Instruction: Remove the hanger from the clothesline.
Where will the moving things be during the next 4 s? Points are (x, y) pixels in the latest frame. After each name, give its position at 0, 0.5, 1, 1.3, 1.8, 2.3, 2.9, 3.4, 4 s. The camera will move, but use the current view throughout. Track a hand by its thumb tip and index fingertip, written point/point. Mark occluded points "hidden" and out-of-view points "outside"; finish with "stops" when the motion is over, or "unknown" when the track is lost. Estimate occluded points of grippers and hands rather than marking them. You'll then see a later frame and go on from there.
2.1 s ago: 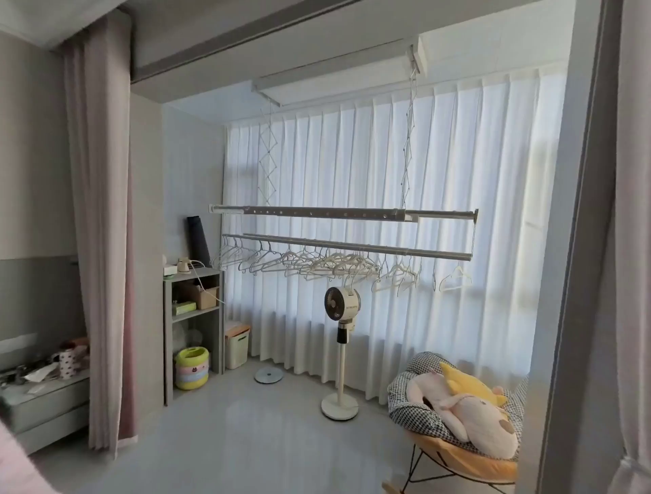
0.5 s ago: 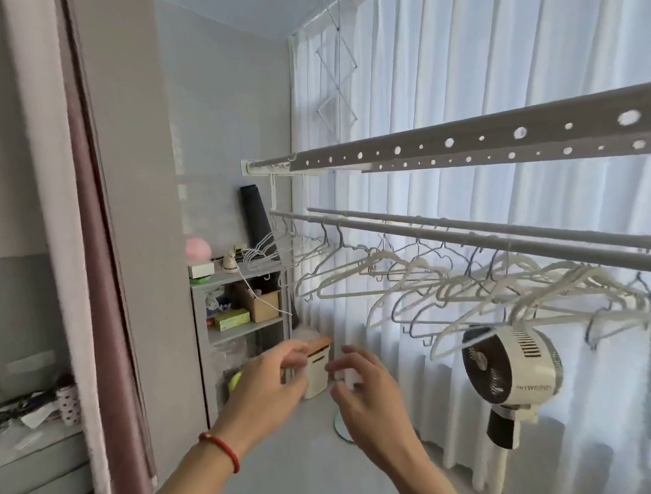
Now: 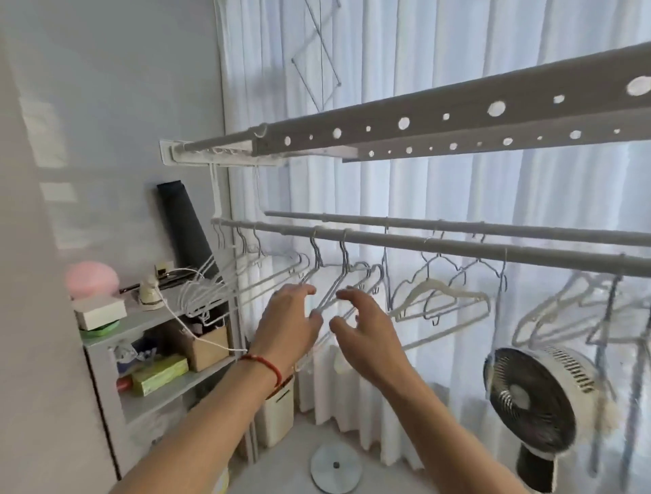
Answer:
bunch of metal wire hangers: (328, 300) (297, 308) (275, 302) (275, 297) (263, 285) stops
metal wire hanger: hidden (391, 274) (391, 274) (384, 271) (381, 259) (377, 270) (325, 364) (301, 362) (302, 299)
left hand: (319, 309)/(316, 284) (306, 263)/(311, 282) (287, 270)/(281, 256) (285, 266)/(280, 253) (308, 284)/(318, 282) (320, 290)/(336, 279) (315, 312)/(321, 324) (277, 311)/(270, 301) (297, 254)/(301, 244)
right hand: (334, 316)/(336, 289) (306, 279)/(310, 281) (336, 278)/(348, 270) (377, 302)/(393, 277) (364, 253)/(360, 265) (369, 261)/(370, 264) (336, 285)/(338, 298) (339, 306)/(354, 316) (331, 299)/(340, 289)

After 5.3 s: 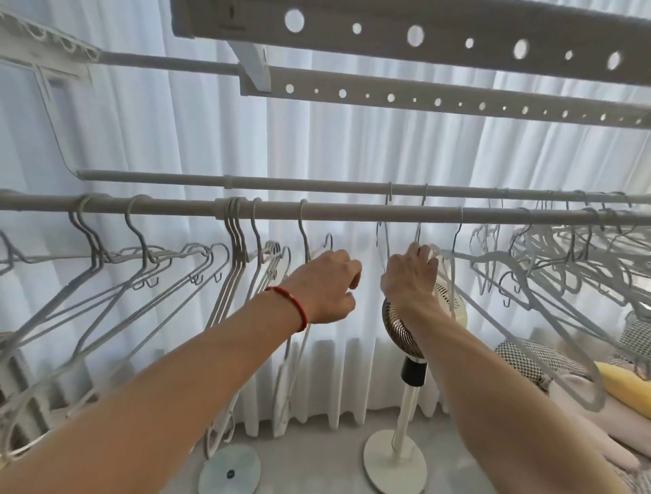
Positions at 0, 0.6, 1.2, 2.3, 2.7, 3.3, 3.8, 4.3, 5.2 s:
metal wire hanger: (384, 244) (366, 231) (367, 337) (264, 342) (330, 324) (330, 326) (348, 318) stops
metal wire hanger: (419, 234) (419, 234) (419, 234) (419, 234) (419, 234) (422, 245) (422, 238) (394, 236) (400, 405)
left hand: (351, 289)/(354, 283) (350, 291)/(349, 284) (348, 325)/(323, 303) (229, 253)/(211, 291) (331, 281)/(344, 283) (340, 265)/(332, 278) (406, 264)/(408, 267) (387, 290)/(386, 277) (392, 384)/(385, 391)
right hand: (392, 273)/(399, 272) (381, 239)/(383, 236) (389, 278)/(397, 282) (430, 328)/(426, 347) (434, 337)/(439, 338) (386, 276)/(405, 263) (407, 252)/(409, 251) (417, 244)/(413, 236) (452, 272)/(447, 284)

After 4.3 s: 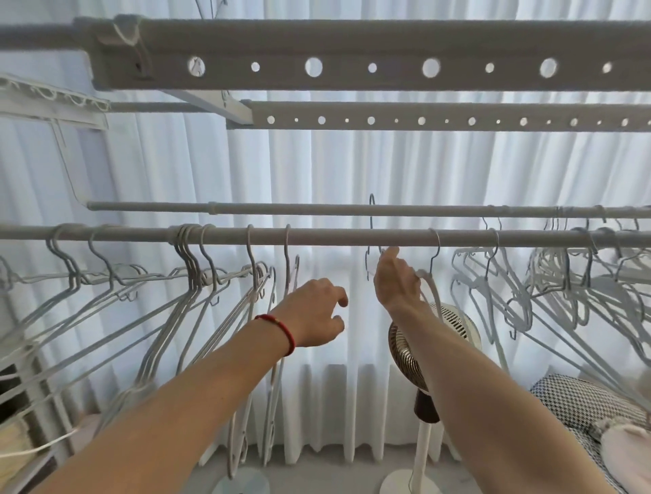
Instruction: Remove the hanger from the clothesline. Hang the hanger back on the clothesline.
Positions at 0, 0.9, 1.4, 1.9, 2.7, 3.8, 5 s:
metal wire hanger: (374, 257) (346, 436) (281, 424) (310, 343) (391, 342) (401, 327) (401, 327)
pair of white plastic hangers: hidden (466, 317) (466, 317) (466, 317) (449, 339) (486, 343) (486, 343)
left hand: (340, 314)/(346, 300) (335, 416)/(331, 423) (280, 379)/(276, 404) (325, 283)/(342, 289) (497, 298)/(476, 295) (607, 434)/(576, 407) outside
right hand: (391, 266)/(390, 258) (391, 297)/(391, 309) (468, 405)/(465, 420) (497, 399)/(479, 375) outside outside (374, 450)/(365, 403)

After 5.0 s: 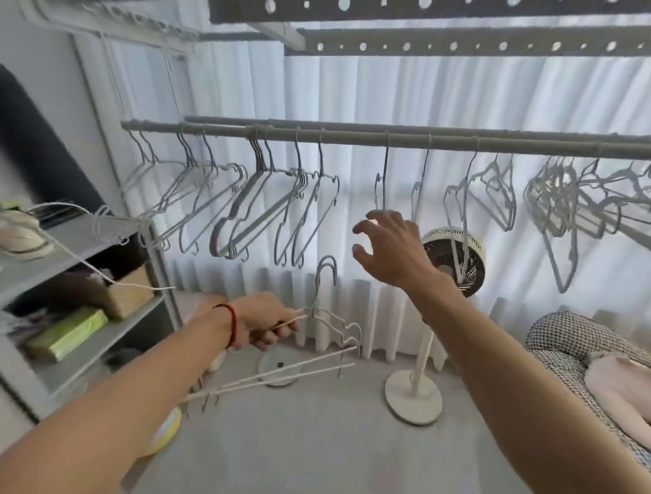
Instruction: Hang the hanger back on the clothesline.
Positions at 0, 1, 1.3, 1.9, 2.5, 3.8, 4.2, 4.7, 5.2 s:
pair of metal wire hangers: (295, 346) (348, 200) (344, 209) (363, 201) stops
metal wire hanger: hidden hidden hidden hidden outside (641, 189) (632, 184) (611, 223) (618, 334)
left hand: (294, 315)/(297, 329) (342, 184)/(351, 185) (337, 194)/(336, 202) (468, 215)/(477, 202) (650, 239)/outside (620, 232)/(626, 218) (615, 230)/(621, 223) (606, 250)/(608, 244) (575, 357)/(555, 332)
right hand: (354, 246)/(355, 230) (404, 247)/(395, 250) (387, 243)/(375, 231) (469, 228)/(472, 208) outside (616, 187)/(583, 214) (613, 174)/(589, 192) (596, 219)/(573, 241) outside/(644, 376)

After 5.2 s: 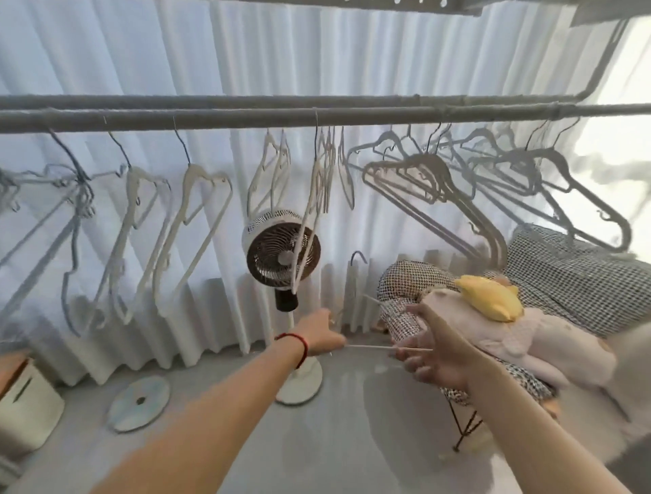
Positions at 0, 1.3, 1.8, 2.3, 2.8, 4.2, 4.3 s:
metal wire hanger: (361, 316) outside outside (106, 223) (135, 234) stops
pair of white plastic hangers: (163, 234) (162, 212) (200, 210) (212, 226) (186, 237) (184, 224) (184, 224)
left hand: (341, 343)/(332, 316) outside (18, 254)/(34, 266) (115, 195)/(124, 211) (198, 166)/(198, 163) (464, 196)/(459, 190) (465, 194)/(458, 188)
right hand: (400, 310)/(394, 345) (105, 253)/(186, 183) (178, 224)/(194, 239) (197, 239)/(196, 233) (232, 212)/(236, 187) (443, 146)/(427, 176) (445, 142)/(426, 171)

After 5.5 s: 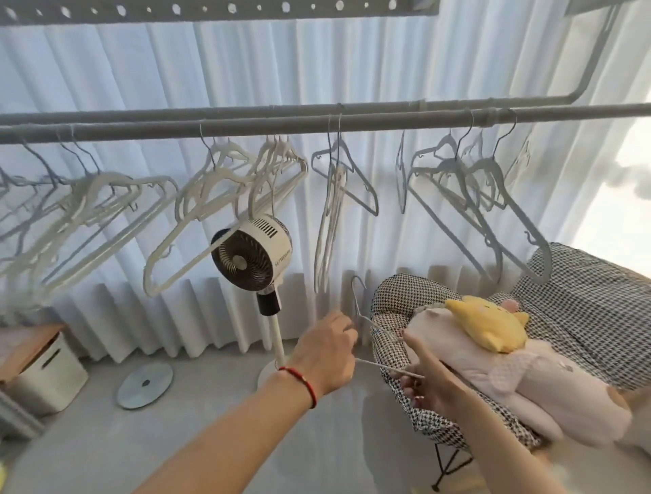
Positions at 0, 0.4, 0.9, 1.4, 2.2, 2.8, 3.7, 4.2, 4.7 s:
metal wire hanger: (371, 341) (161, 460) outside outside (35, 221) (9, 178) stops
pair of white plastic hangers: (86, 229) (86, 229) (86, 229) (89, 220) (115, 221) (84, 188) (99, 184) (98, 191) (82, 220)
pair of small white hangers: (214, 178) (214, 178) (214, 178) (214, 178) (214, 178) (214, 178) (214, 167) (237, 177) (219, 238)
left hand: (349, 352)/(349, 344) (145, 432)/(145, 444) outside outside (42, 189)/(66, 193) (117, 215)/(131, 212) (123, 206)/(137, 206) (114, 216)/(131, 218) (120, 253)/(137, 253)
right hand: (402, 335)/(395, 382) (289, 397)/(269, 467) (39, 344)/(51, 346) (44, 239)/(75, 239) (92, 232)/(108, 240) (154, 215)/(150, 227) (182, 174)/(196, 199) (208, 178)/(215, 200) (188, 255)/(197, 271)

